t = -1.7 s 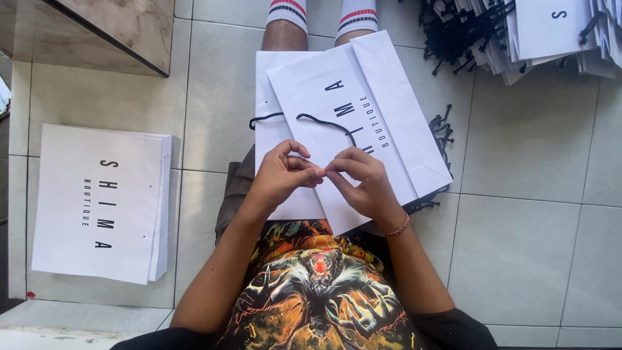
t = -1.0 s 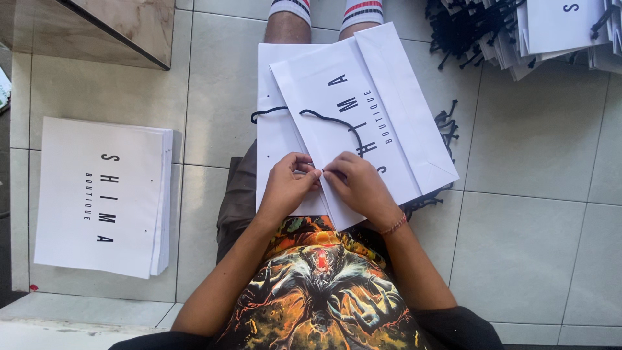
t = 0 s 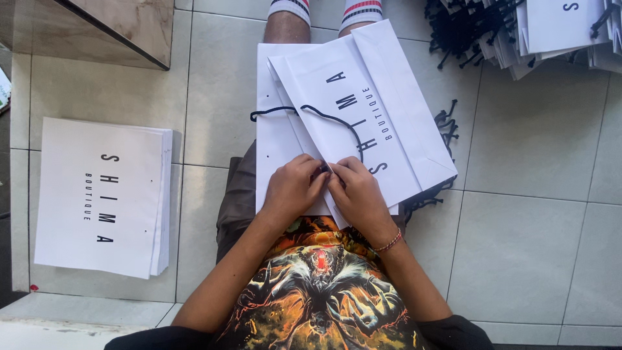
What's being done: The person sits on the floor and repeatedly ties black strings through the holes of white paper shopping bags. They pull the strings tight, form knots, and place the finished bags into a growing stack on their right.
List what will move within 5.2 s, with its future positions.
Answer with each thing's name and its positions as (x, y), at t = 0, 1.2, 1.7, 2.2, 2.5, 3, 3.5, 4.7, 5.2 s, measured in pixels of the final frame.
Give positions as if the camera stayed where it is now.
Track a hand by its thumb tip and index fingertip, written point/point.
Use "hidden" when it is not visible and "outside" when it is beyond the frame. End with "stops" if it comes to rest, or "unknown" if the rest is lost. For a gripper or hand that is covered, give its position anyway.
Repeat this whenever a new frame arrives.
white paper shopping bag: (363, 122) (365, 118) (364, 118) (366, 120) (366, 119) (365, 117) (364, 115) (354, 110) (344, 110)
black string: (346, 124) (318, 136) (319, 141) (321, 143) (324, 144) (324, 145) (306, 164) (320, 193) (292, 124)
left hand: (324, 172)/(321, 170) (325, 176)/(324, 160) (332, 165)/(334, 159) (325, 163)/(332, 163) (329, 175)/(337, 166) (337, 171)/(340, 162) (289, 134)/(279, 111) (322, 167)/(317, 159) (297, 153)/(300, 142)
right hand: (330, 173)/(327, 166) (327, 184)/(324, 166) (337, 166)/(327, 157) (327, 167)/(331, 171) (347, 172)/(338, 166) (344, 166)/(339, 164) (333, 172)/(331, 151) (332, 170)/(332, 166) (365, 191)/(362, 225)

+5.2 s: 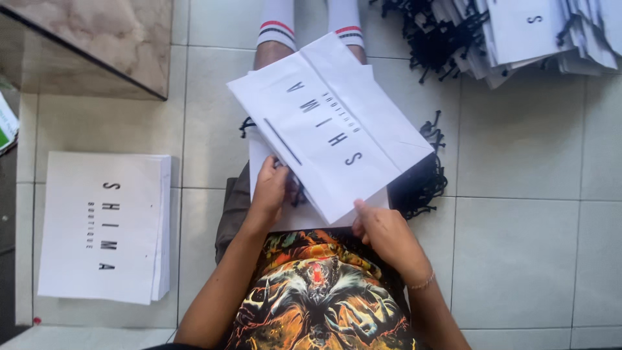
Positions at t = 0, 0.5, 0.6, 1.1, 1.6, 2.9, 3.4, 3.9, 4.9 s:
white paper shopping bag: (330, 126) (474, 63) (553, 69) (530, 31) stops
white paper shopping bag: (301, 214) (301, 214) (301, 214) (318, 148) (332, 147) (355, 152) stops
black string: (283, 143) (374, 134) (443, 81) hidden hidden hidden hidden hidden hidden
black string: hidden hidden hidden (431, 118) (426, 122) (373, 134) stops
left hand: (289, 170)/(292, 159) (299, 162)/(307, 163) (291, 157)/(296, 154) (278, 165)/(248, 144) (280, 152)/(265, 141) (302, 179)/(293, 170) (291, 170)/(276, 157) (301, 175)/(279, 160) (299, 164)/(301, 162)
right hand: (356, 201)/(355, 235) (488, 137)/(546, 121) (527, 105)/(582, 99) (422, 132)/(426, 122) (408, 111)/(411, 101) (306, 173)/(303, 172) (298, 160)/(299, 160) (297, 161)/(299, 159) (306, 166)/(302, 159)

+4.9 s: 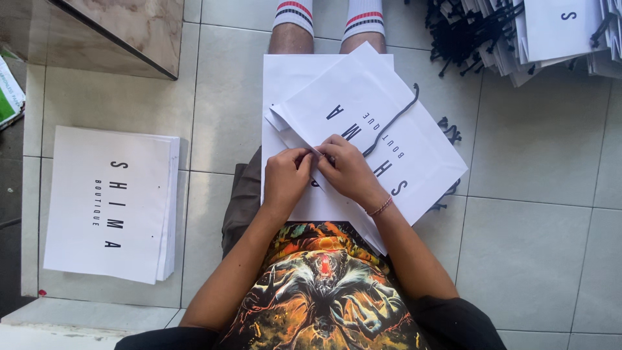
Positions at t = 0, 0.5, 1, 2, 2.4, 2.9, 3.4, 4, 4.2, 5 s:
white paper shopping bag: (367, 144) (374, 144) (373, 146) (372, 146) (374, 148) (374, 148) (373, 149) (360, 133) (366, 132) (366, 132)
black string: (387, 126) (383, 133) (304, 150) (326, 152) (320, 151) (329, 158) (320, 158) (362, 126) (345, 136) (347, 132)
left hand: (309, 154)/(311, 152) (302, 156)/(300, 161) (265, 145)/(279, 158) (328, 156)/(325, 160) (317, 153)/(321, 155) (330, 165)/(329, 159) (318, 155)/(318, 148) (306, 143)/(290, 121) (320, 149)/(325, 138) (330, 175)/(321, 160)
right hand: (316, 156)/(312, 148) (323, 152)/(319, 144) (321, 154)/(317, 144) (328, 159)/(326, 151) (327, 153)/(323, 152) (334, 156)/(331, 154) (312, 168)/(322, 157) (440, 141)/(437, 133) (345, 169)/(342, 159) (337, 175)/(333, 170)

